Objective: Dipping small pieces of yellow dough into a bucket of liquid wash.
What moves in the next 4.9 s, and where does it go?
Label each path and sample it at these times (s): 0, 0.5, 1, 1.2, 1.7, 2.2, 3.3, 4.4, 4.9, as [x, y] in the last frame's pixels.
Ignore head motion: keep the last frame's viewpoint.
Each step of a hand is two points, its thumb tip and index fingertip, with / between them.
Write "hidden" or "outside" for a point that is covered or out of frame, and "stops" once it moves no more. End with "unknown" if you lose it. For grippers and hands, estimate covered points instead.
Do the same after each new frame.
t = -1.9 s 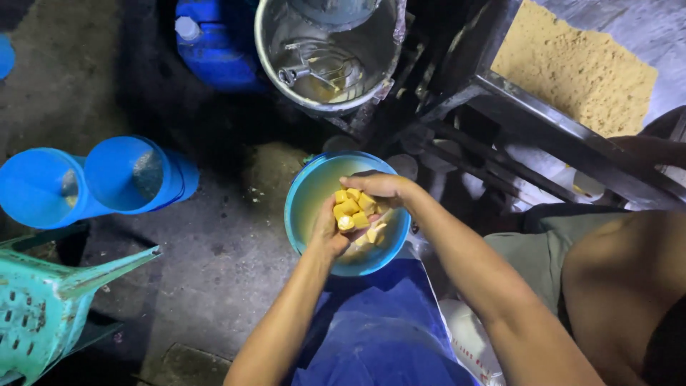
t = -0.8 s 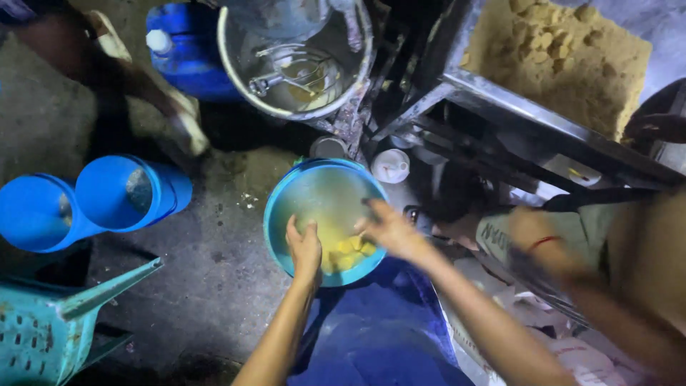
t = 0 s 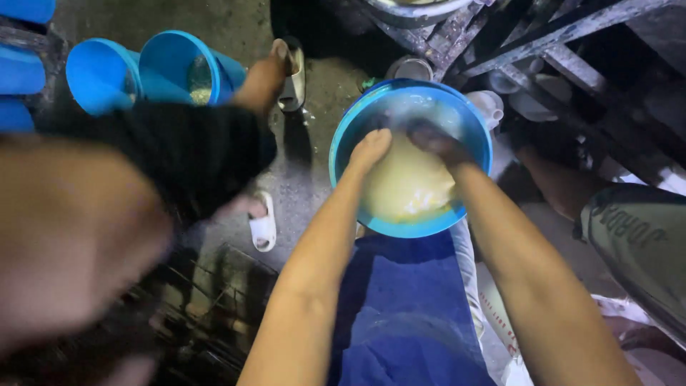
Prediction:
handful of yellow dough pieces: [431, 200] [430, 195] [420, 207] [418, 194] [414, 193] [418, 199] [437, 200] [417, 194] [415, 197]
left hand: [388, 130]/[383, 135] [402, 154]/[401, 157] [395, 148]/[391, 167] [404, 140]/[406, 159] [407, 152]/[404, 155] [425, 162]/[420, 149] [402, 158]/[394, 162] [416, 150]/[405, 158] [407, 161]/[393, 142]
right hand: [406, 122]/[420, 111] [404, 133]/[407, 111] [424, 141]/[439, 152] [423, 143]/[427, 155] [407, 160]/[416, 141] [418, 163]/[431, 147] [428, 142]/[458, 136] [420, 174]/[437, 146] [426, 134]/[448, 106]

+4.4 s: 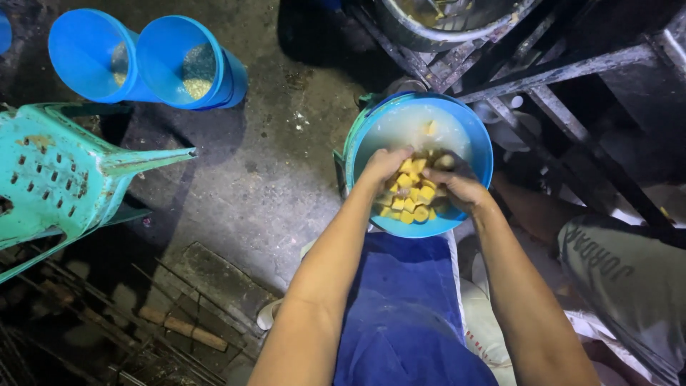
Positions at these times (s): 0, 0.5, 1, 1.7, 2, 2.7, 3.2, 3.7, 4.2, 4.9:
handful of yellow dough pieces: [412, 191] [408, 196] [409, 194] [415, 189] [414, 193] [410, 162] [411, 162] [397, 170] [409, 171] [453, 154]
left hand: [413, 151]/[399, 160] [403, 160]/[390, 143] [398, 135]/[394, 148] [400, 148]/[393, 163] [401, 149]/[395, 169] [405, 138]/[420, 147] [404, 131]/[421, 143] [410, 133]/[426, 147] [425, 133]/[440, 149] [498, 108]/[509, 129]
right hand: [415, 173]/[429, 151] [420, 140]/[440, 118] [406, 138]/[409, 136] [408, 144]/[408, 153] [417, 149]/[411, 158] [404, 130]/[412, 139] [401, 130]/[415, 135] [399, 138]/[408, 134] [409, 140]/[420, 140] [502, 112]/[486, 118]

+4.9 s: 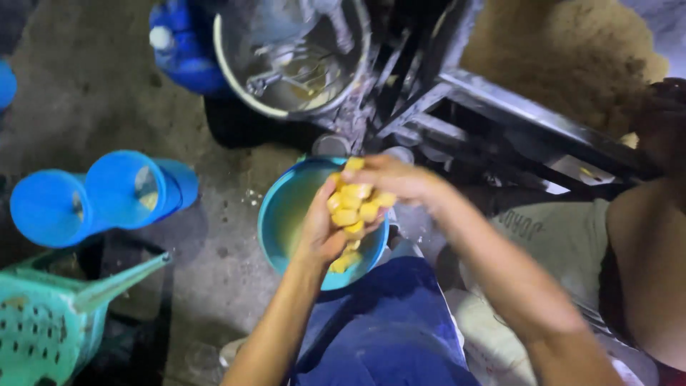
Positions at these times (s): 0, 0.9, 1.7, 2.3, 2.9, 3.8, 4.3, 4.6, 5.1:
handful of yellow dough pieces: [355, 200] [543, 38] hidden hidden hidden hidden hidden hidden hidden
handful of yellow dough pieces: hidden [338, 256] [349, 245] [340, 242] [323, 253] [339, 251] [325, 246] [332, 244] [323, 248]
left hand: [341, 171]/[364, 179] [308, 231]/[287, 232] [332, 215]/[332, 218] [317, 211]/[322, 221] [317, 213]/[318, 227] [339, 202]/[338, 208] [321, 197]/[329, 214] [326, 198]/[326, 207] [309, 205]/[313, 215]
right hand: [344, 173]/[350, 174] [339, 213]/[356, 202] [340, 218]/[340, 206] [324, 221]/[339, 211] [325, 234]/[330, 200] [348, 198]/[351, 196] [319, 202]/[320, 218] [327, 216]/[336, 194] [321, 222]/[328, 204]

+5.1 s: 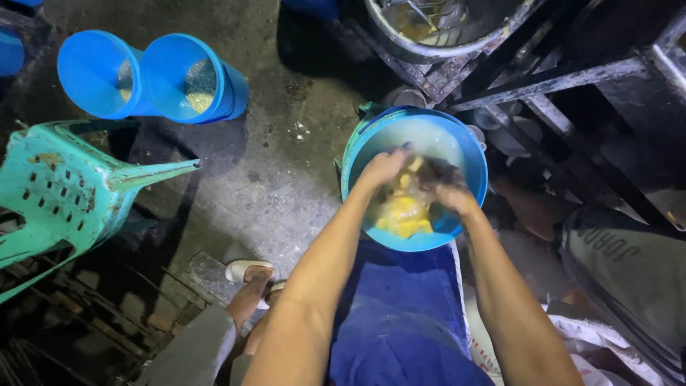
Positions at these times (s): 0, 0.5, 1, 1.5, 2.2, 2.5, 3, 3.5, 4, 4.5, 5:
handful of yellow dough pieces: [405, 204] [404, 210] [397, 206] [396, 211] [407, 212] [402, 208] [408, 210] [405, 208] [399, 212] [400, 216] [412, 221]
left hand: [410, 153]/[399, 167] [414, 166]/[408, 164] [400, 158]/[401, 161] [393, 166]/[395, 159] [392, 158]/[384, 158] [392, 161]/[388, 164] [411, 164]/[400, 176] [410, 160]/[396, 173] [403, 171]/[402, 176] [408, 168]/[402, 176] [389, 174]/[382, 184]
right hand: [410, 176]/[417, 160] [421, 172]/[426, 170] [402, 175]/[422, 152] [392, 174]/[418, 165] [411, 147]/[410, 136] [419, 144]/[421, 135] [416, 176]/[426, 153] [421, 164]/[429, 161] [414, 181]/[416, 168] [406, 170]/[420, 173] [431, 209]/[431, 200]

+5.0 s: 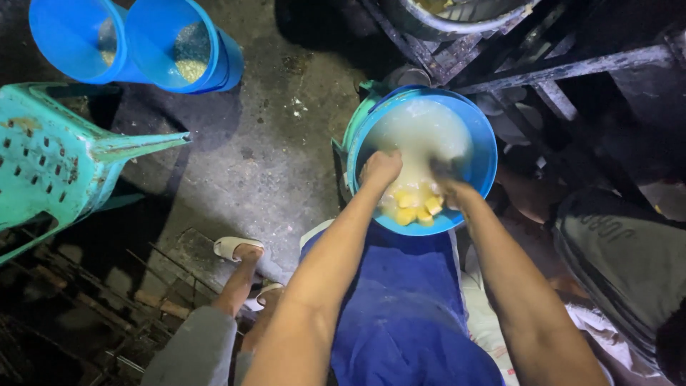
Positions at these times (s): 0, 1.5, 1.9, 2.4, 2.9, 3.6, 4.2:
handful of yellow dough pieces: [415, 204] [408, 174] [403, 179] [405, 175] [404, 195] [408, 162] [404, 172]
left hand: [397, 153]/[388, 164] [425, 140]/[406, 150] [399, 146]/[391, 154] [404, 148]/[402, 142] [403, 151]/[401, 141] [405, 155]/[393, 141] [396, 148]/[385, 158]
right hand: [433, 193]/[433, 183] [414, 152]/[419, 137] [416, 163]/[421, 152] [406, 175]/[408, 158] [413, 181]/[421, 171] [400, 180]/[407, 163] [394, 170]/[411, 158]

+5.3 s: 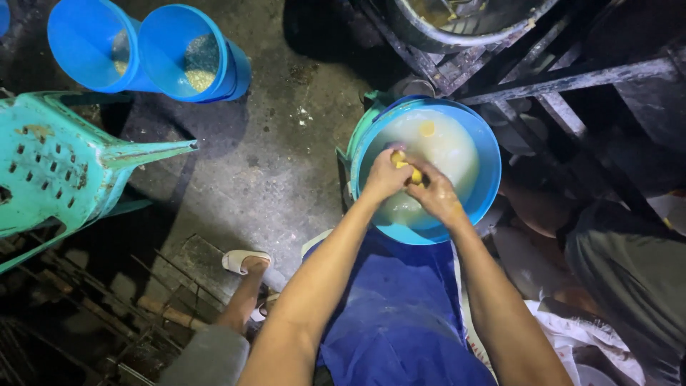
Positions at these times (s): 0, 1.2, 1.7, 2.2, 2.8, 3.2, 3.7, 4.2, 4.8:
handful of yellow dough pieces: [406, 167] [418, 181] [413, 167] [410, 162] [414, 165] [418, 189] [423, 193] [416, 195] [421, 192]
left hand: [411, 165]/[403, 153] [416, 157]/[400, 166] [423, 174]/[423, 156] [419, 166]/[415, 160] [422, 158]/[423, 155] [408, 160]/[404, 156] [413, 152]/[404, 158] [416, 148]/[404, 164] [419, 147]/[409, 162]
right hand: [398, 184]/[411, 165] [430, 163]/[421, 163] [417, 180]/[416, 154] [402, 169]/[406, 153] [420, 177]/[421, 168] [434, 155]/[447, 140] [437, 152]/[445, 144] [426, 163]/[430, 156] [430, 144]/[418, 149]

